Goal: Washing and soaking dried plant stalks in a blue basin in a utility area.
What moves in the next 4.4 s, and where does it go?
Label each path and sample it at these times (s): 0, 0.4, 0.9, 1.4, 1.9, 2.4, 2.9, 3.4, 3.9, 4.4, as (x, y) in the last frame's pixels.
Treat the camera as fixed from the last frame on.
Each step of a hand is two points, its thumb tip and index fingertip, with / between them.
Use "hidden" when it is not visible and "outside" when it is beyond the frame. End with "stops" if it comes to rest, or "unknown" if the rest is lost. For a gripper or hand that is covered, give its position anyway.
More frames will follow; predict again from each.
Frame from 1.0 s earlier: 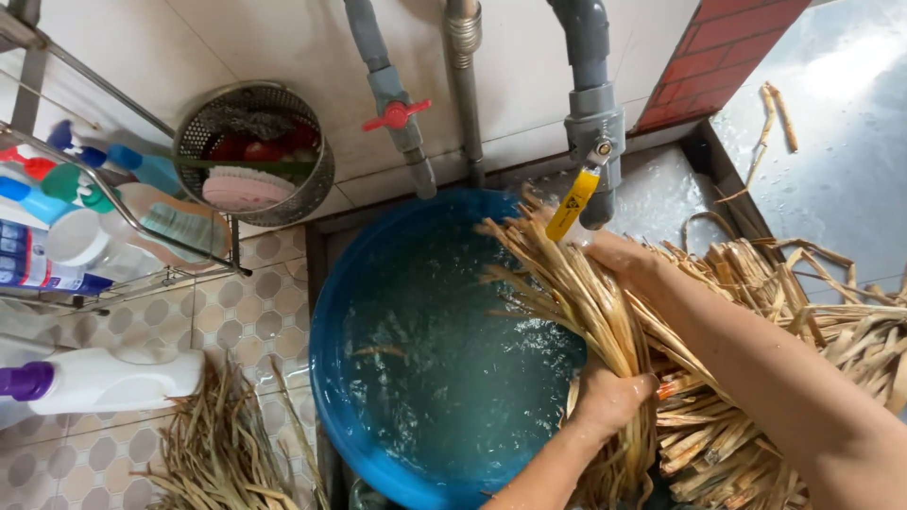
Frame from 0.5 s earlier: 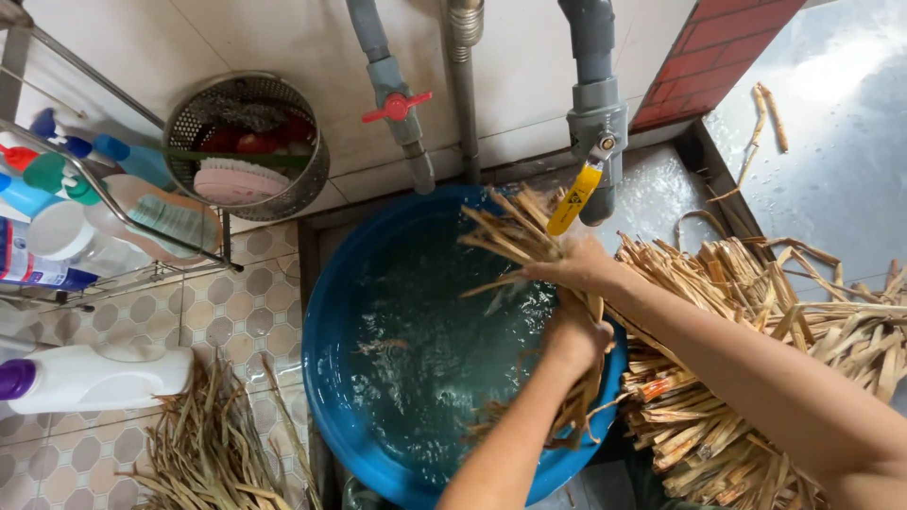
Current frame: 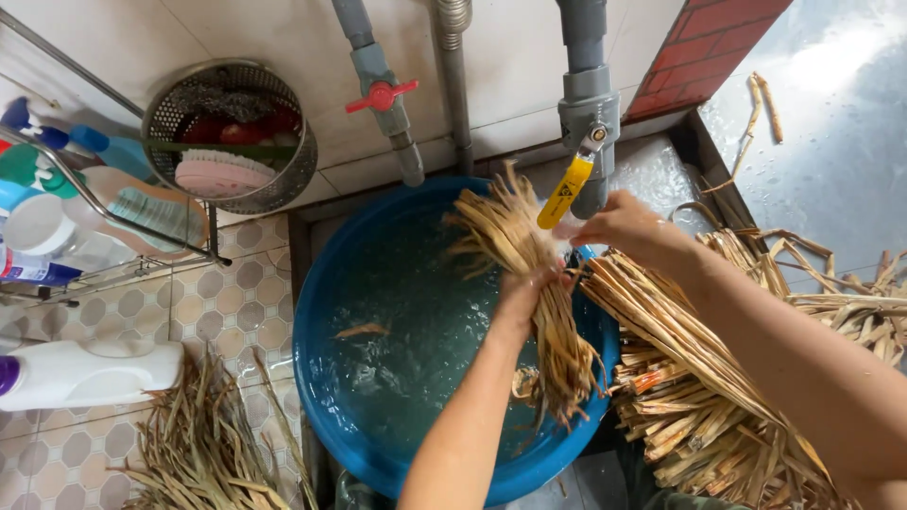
bundle of wet tan plant stalks: (540, 283) (518, 222) (527, 217) (536, 243) (550, 229) (562, 241) (524, 261) (540, 239) (370, 247) outside
bundle of long dried plant stalks: (694, 347) (694, 347) (694, 347) (694, 347) (694, 347) (694, 347) (694, 347) (769, 384) (667, 367) (498, 312)
left hand: (557, 267)/(554, 253) (515, 188)/(515, 178) (501, 245)/(502, 218) (547, 261)/(534, 195) (547, 183)/(545, 185) (591, 227)/(564, 199) (543, 224)/(537, 225) (563, 196)/(554, 180) (404, 266)/(390, 234) (25, 435)/outside
right hand: (569, 230)/(559, 220) (583, 218)/(574, 221) (568, 249)/(565, 235) (552, 271)/(545, 239) (639, 201)/(668, 147) (612, 245)/(615, 198) (678, 279)/(684, 231) (759, 433)/(793, 359) (634, 279)/(608, 215) (561, 221)/(563, 214)

